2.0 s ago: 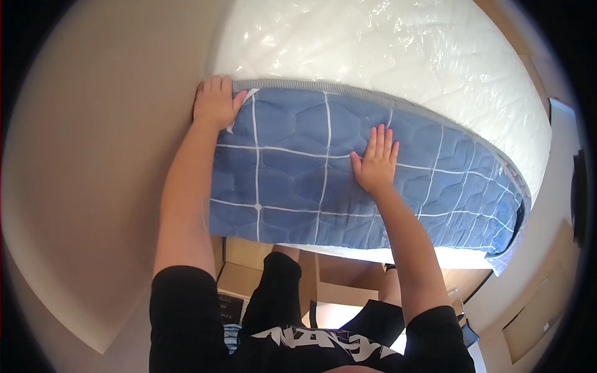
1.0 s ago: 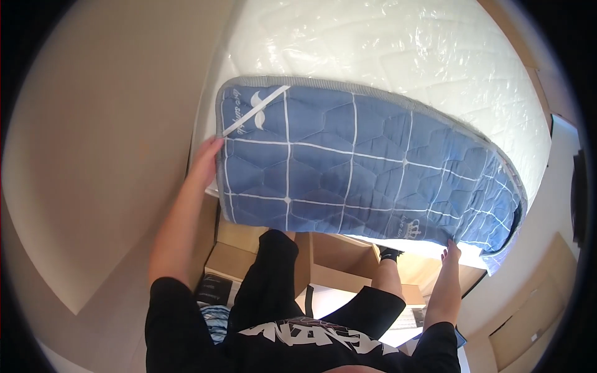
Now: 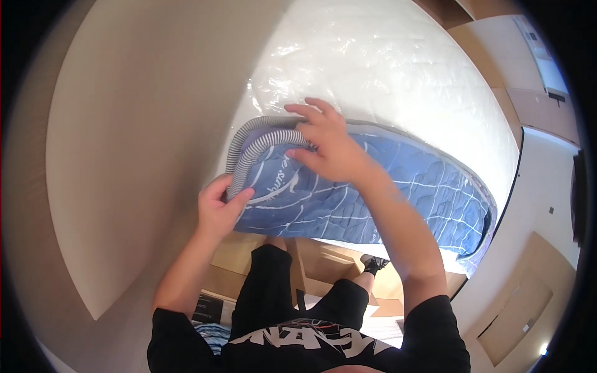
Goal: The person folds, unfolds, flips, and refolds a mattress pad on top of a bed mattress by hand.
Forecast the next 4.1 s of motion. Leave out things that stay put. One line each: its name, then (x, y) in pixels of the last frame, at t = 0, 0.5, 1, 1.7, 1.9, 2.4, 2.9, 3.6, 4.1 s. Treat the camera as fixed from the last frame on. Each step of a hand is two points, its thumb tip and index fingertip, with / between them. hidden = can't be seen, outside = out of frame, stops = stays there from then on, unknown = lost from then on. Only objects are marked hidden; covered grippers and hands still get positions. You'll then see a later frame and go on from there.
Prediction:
blue checked mattress pad: (415, 186) (404, 194) (392, 194) (385, 210) (383, 207) (375, 204) (389, 203) (392, 169) (392, 169)
left hand: (249, 193)/(247, 180) (234, 180)/(222, 152) (240, 127)/(232, 119) (237, 101)/(224, 101) (231, 96)/(213, 98) (223, 97)/(208, 100) (222, 97)/(197, 90) (347, 183)/(335, 166) (409, 275)/(412, 259)
right hand: (295, 145)/(298, 131) (379, 161)/(378, 148) (397, 153)/(403, 140) (448, 162)/(450, 165) (443, 156)/(446, 161) (436, 156)/(443, 153) (396, 191)/(409, 178) (399, 189)/(408, 171) (423, 323)/(420, 325)

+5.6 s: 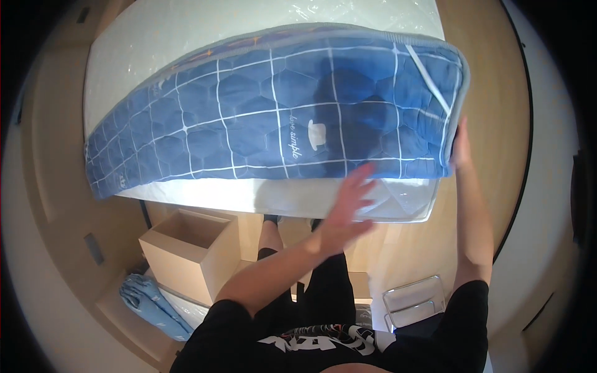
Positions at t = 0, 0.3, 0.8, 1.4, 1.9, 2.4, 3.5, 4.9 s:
blue checked mattress pad: (224, 117) (229, 118) (202, 125) (165, 132) (174, 134) (165, 136) (153, 137) (181, 127)
left hand: (370, 225)/(358, 171) (222, 191)/(227, 185) (220, 168)/(221, 171) (191, 181)/(192, 176) (197, 178)/(199, 173) (175, 179)/(176, 176) (167, 182)/(169, 181) (192, 181)/(195, 176)
right hand: (459, 120)/(452, 121) (446, 123)/(450, 128) (399, 110)/(402, 100) (206, 66)/(204, 58) (216, 45)/(223, 41) (193, 59)/(204, 52) (158, 80)/(156, 73) (218, 52)/(219, 47)

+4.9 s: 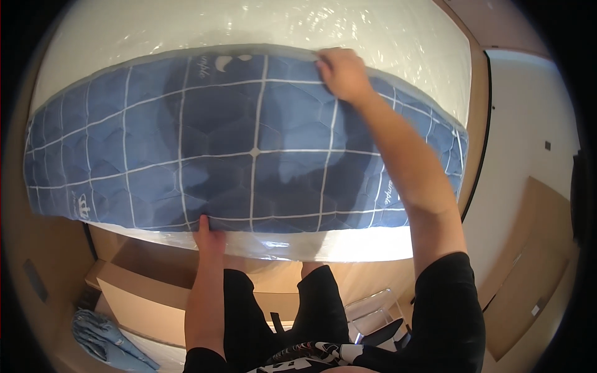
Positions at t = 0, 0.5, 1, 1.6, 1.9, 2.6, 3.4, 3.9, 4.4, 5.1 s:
blue checked mattress pad: (210, 140) (204, 141) (221, 141) (300, 142) (278, 143) (263, 150) (258, 133) (215, 139) (207, 131) (207, 131)
left hand: (201, 216)/(199, 206) (221, 222)/(211, 210) (211, 228)/(205, 219) (335, 257)/(346, 245) (335, 256)/(347, 243) (334, 258)/(348, 245) (333, 255)/(345, 245) (325, 250)/(338, 237) (331, 253)/(338, 238) (334, 250)/(345, 236)
right hand: (321, 64)/(320, 56) (298, 53)/(300, 49) (435, 159)/(446, 153) (438, 115)/(438, 111) (444, 105)/(444, 103) (397, 76)/(396, 72) (447, 179)/(446, 181) (452, 192)/(451, 195) (427, 205)/(439, 193) (381, 218)/(397, 198)

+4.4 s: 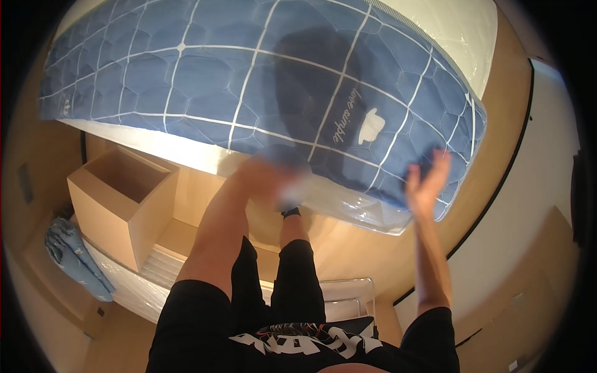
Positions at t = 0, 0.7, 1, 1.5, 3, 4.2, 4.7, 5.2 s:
blue checked mattress pad: (196, 65) (196, 65) (196, 65) (196, 65) (196, 65) (196, 65) (196, 65) (204, 29)
left hand: (276, 196)/(292, 182) (279, 192)/(297, 178) (279, 201)/(296, 184) (111, 157)/(110, 136) (64, 94)/(53, 96) (33, 152)/(29, 152) (51, 103)/(54, 102) (54, 101)/(58, 102)
right hand: (417, 169)/(435, 155) (341, 159)/(365, 133) (340, 142)/(366, 124) (313, 123)/(328, 95) (82, 109)/(80, 91) (132, 130)/(140, 139) (120, 112)/(125, 112) (120, 96)/(121, 101)

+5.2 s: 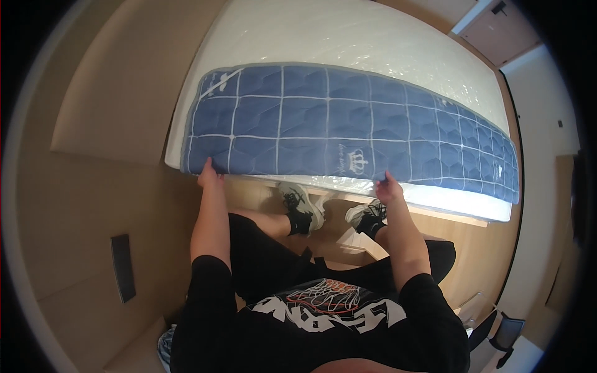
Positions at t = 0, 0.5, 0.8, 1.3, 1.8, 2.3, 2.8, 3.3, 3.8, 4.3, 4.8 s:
blue checked mattress pad: (373, 129) (368, 127) (361, 118) (373, 123) (406, 133) (405, 125) (398, 123) (397, 121) (389, 110) (391, 112) (395, 125)
left hand: (211, 159)/(212, 163) (203, 159)/(203, 162) (203, 161)/(201, 164) (195, 138)/(190, 143) (330, 165)/(336, 143) (285, 166)/(289, 146) (283, 170)/(288, 151) (266, 90)/(272, 74) (282, 68)/(281, 67) (284, 59)/(267, 57) (291, 171)/(302, 154)
right hand: (386, 171)/(383, 175) (392, 176)/(399, 181) (366, 174)/(378, 162) (361, 174)/(372, 165) (370, 172)/(377, 166) (344, 97)/(353, 92) (356, 98)/(361, 102) (349, 94)/(356, 97) (354, 75)/(357, 80) (361, 81)/(366, 85) (353, 130)/(374, 132)

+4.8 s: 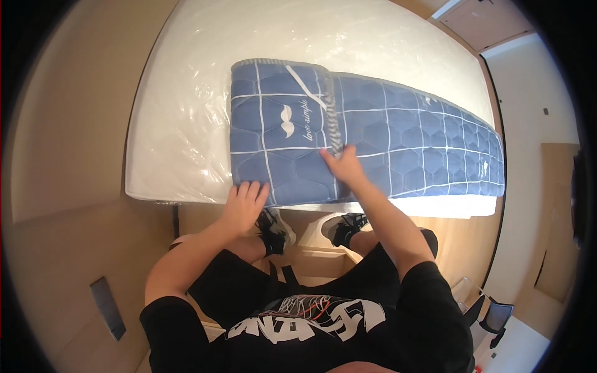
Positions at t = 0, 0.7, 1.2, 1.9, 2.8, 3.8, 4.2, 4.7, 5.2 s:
blue checked mattress pad: (373, 140) (379, 132) (369, 135) (373, 139) (385, 146) (378, 147) (415, 152) (432, 148) (432, 148)
left hand: (258, 204)/(267, 186) (256, 201)/(276, 184) (244, 160)/(231, 152) (237, 108)/(241, 116) (245, 183)/(240, 172) (248, 192)/(243, 182) (375, 211)/(365, 184) (361, 207)/(366, 182) (341, 183)/(353, 167)
right hand: (324, 147)/(349, 144) (323, 87)/(332, 92) (330, 83)/(337, 82) (325, 86)/(330, 86) (326, 196)/(328, 169) (311, 209)/(310, 176) (316, 200)/(333, 171) (372, 208)/(363, 197) (406, 184)/(405, 182)

